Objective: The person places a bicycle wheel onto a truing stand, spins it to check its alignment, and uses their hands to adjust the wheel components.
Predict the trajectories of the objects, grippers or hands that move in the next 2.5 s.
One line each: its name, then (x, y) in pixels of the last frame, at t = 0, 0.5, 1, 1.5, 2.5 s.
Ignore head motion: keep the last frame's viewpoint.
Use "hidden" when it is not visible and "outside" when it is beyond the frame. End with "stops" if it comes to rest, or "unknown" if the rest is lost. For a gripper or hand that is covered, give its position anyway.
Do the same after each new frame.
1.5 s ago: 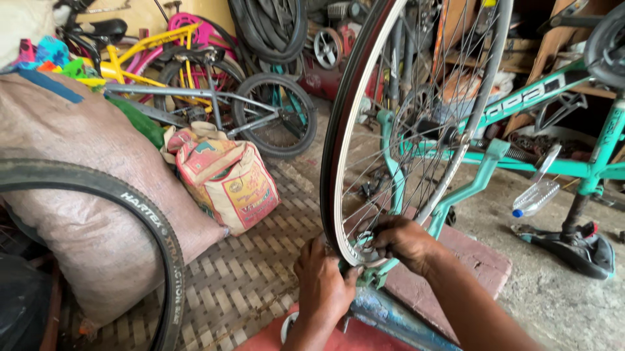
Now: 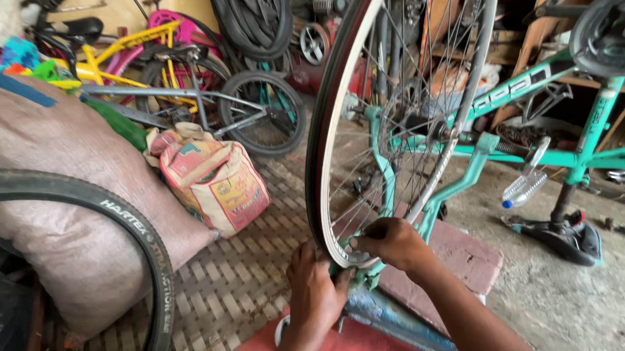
bicycle wheel with silver rim: (398, 115) (390, 135) stops

